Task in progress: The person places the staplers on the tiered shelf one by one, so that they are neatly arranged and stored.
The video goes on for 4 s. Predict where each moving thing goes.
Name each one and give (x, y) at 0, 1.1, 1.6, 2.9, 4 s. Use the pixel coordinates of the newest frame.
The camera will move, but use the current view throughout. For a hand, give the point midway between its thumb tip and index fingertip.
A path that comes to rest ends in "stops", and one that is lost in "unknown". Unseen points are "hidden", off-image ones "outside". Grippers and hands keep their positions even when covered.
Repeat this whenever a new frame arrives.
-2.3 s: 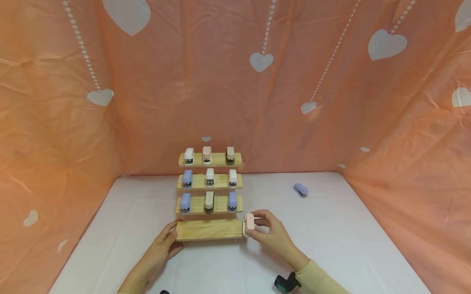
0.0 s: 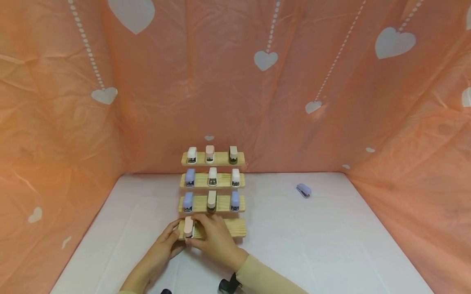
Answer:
right hand: (185, 230) (218, 235) (251, 219) (297, 181) (298, 185)

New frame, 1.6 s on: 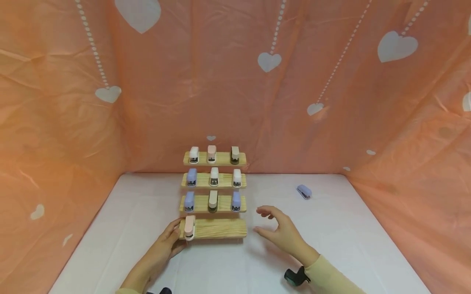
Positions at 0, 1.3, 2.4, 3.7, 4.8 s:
lavender mini stapler: (305, 191) (305, 191) (302, 190) (298, 195) (252, 223)
right hand: (252, 220) (298, 182) (299, 186) (297, 190) (249, 223)

